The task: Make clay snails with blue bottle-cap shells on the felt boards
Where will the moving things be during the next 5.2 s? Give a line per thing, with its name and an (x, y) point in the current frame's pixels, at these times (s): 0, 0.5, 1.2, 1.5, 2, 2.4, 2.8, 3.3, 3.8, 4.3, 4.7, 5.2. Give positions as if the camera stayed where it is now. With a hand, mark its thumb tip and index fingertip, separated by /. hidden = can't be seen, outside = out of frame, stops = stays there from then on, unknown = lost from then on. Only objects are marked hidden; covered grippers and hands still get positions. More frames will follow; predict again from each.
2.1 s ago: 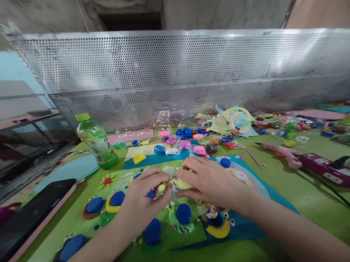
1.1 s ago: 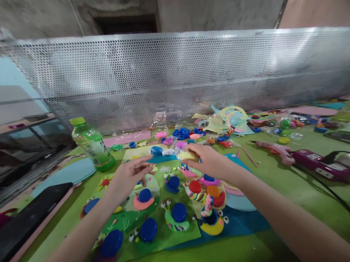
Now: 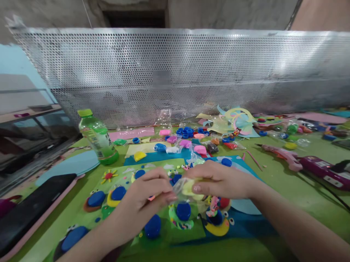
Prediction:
bag of pale yellow clay: (190, 188) (197, 198) (200, 214) (202, 221) (204, 169) (185, 151) stops
bag of light green clay: (197, 160) (197, 160) (197, 160) (197, 160) (197, 160) (197, 160) (191, 169) (183, 181) (181, 182) (179, 174) (185, 175) (183, 180)
small pale yellow clay piece: (161, 186) (168, 202) (165, 198) (164, 197) (163, 195) (162, 189) (160, 183) (159, 185) (157, 187) (147, 184) (141, 185) (146, 190)
left hand: (174, 193)/(168, 206) (189, 205)/(178, 213) (190, 212)/(182, 226) (194, 221)/(184, 224) (179, 191)/(168, 204) (164, 173)/(169, 182) (174, 179)/(173, 185) (180, 190)/(174, 198) (172, 185)/(167, 198) (161, 179)/(158, 192) (159, 180)/(154, 184) (170, 184)/(170, 188)
right hand: (188, 194)/(189, 196) (183, 186)/(189, 196) (182, 202)/(187, 207) (178, 220)/(190, 212) (195, 151)/(196, 159) (192, 159)/(195, 153) (183, 174)/(186, 167) (180, 188)/(178, 178) (183, 177)/(176, 177) (186, 186)/(174, 169) (194, 184)/(175, 170) (193, 192)/(170, 169)

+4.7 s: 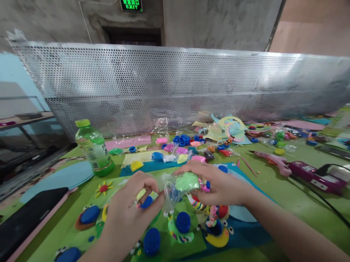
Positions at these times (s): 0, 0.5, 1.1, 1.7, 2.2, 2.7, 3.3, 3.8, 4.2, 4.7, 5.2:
bag of light green clay: (185, 183) (182, 188) (183, 193) (188, 168) (186, 170) (185, 186) (185, 186) (184, 192) (184, 194) (199, 152) (188, 165)
small pale yellow clay piece: (141, 194) (146, 200) (153, 202) (133, 160) (144, 180) (145, 197) (146, 198) (149, 205) (155, 210) hidden hidden
small light green clay piece: hidden hidden hidden (138, 167) (149, 176) (165, 194) (168, 195) (165, 199) (159, 184) (152, 167) hidden
left hand: (159, 188)/(155, 193) (171, 192)/(170, 197) (174, 196)/(167, 201) (143, 165)/(143, 176) (156, 174)/(153, 182) (166, 195)/(166, 188) (171, 195)/(168, 192) (172, 198)/(174, 195) (176, 198)/(178, 197) (151, 166)/(146, 178) (165, 176)/(163, 184)
right hand: (194, 192)/(175, 178) (193, 200)/(169, 177) (186, 204)/(173, 189) (192, 176)/(183, 166) (191, 176)/(182, 165) (190, 194)/(175, 182) (187, 195)/(174, 183) (187, 200)/(174, 191) (185, 201)/(178, 192) (197, 158)/(191, 151) (189, 170)/(184, 163)

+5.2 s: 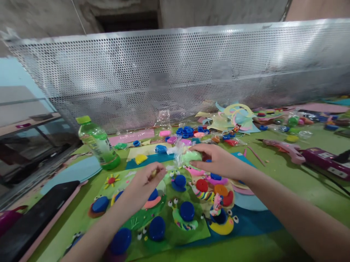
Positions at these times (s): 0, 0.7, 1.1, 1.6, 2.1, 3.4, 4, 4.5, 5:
bag of light green clay: (190, 156) (187, 174) (187, 179) (182, 182) (195, 196) (199, 198) (199, 199) (195, 204) (210, 144)
left hand: (167, 168)/(165, 176) (180, 182)/(174, 185) (175, 183)/(170, 192) (181, 189)/(170, 203) (177, 188)/(163, 203) (178, 190)/(170, 205) (179, 192)/(170, 207) (184, 201)/(171, 211) (158, 169)/(157, 163)
right hand: (190, 161)/(186, 155) (187, 184)/(185, 171) (188, 195)/(176, 174) (182, 188)/(183, 181) (182, 177)/(182, 183) (182, 191)/(183, 191) (181, 194)/(183, 196) (179, 197)/(183, 201) (211, 130)/(210, 137)

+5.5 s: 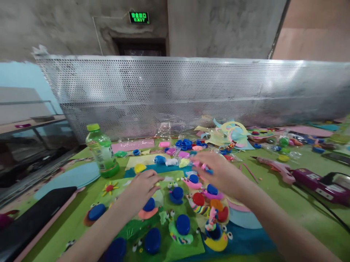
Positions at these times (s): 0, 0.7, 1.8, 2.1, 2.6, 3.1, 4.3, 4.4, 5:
small pale yellow clay piece: hidden (152, 175) (160, 185) (165, 177) (171, 188) (171, 183) (172, 186) (169, 183) (150, 169)
small light green clay piece: (164, 216) (169, 186) hidden hidden hidden hidden hidden hidden hidden
left hand: (158, 186)/(163, 183) (154, 179)/(157, 171) (165, 178)/(157, 191) (170, 181)/(166, 190) (173, 185)/(165, 201) (175, 184)/(177, 191) (172, 180)/(177, 193) (176, 187)/(181, 195) (160, 168)/(158, 176)
right hand: (194, 169)/(189, 162) (165, 195)/(158, 190) (181, 176)/(192, 179) (182, 180)/(177, 176) (170, 196)/(171, 196) (173, 186)/(165, 173) (171, 192)/(167, 156) (169, 201)/(167, 154) (177, 178)/(168, 173)

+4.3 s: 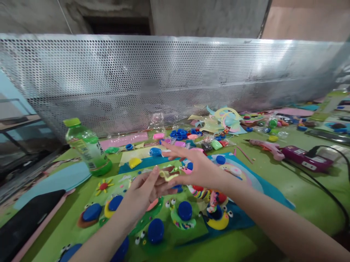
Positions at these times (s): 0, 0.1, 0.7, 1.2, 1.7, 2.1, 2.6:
small pale yellow clay piece: (170, 176) (166, 174) (144, 161) (150, 160) (145, 165) (146, 173) hidden
left hand: (169, 170)/(176, 182) (175, 176)/(180, 184) (155, 159)/(154, 168) (150, 156)/(157, 160) (151, 157)/(154, 159) (152, 159)/(158, 157) (162, 178)/(163, 179)
right hand: (169, 182)/(162, 146) (168, 191)/(162, 144) (174, 167)/(165, 164) (173, 170)/(166, 166) (176, 154)/(173, 155) (175, 160)/(177, 166) (175, 165)/(171, 166)

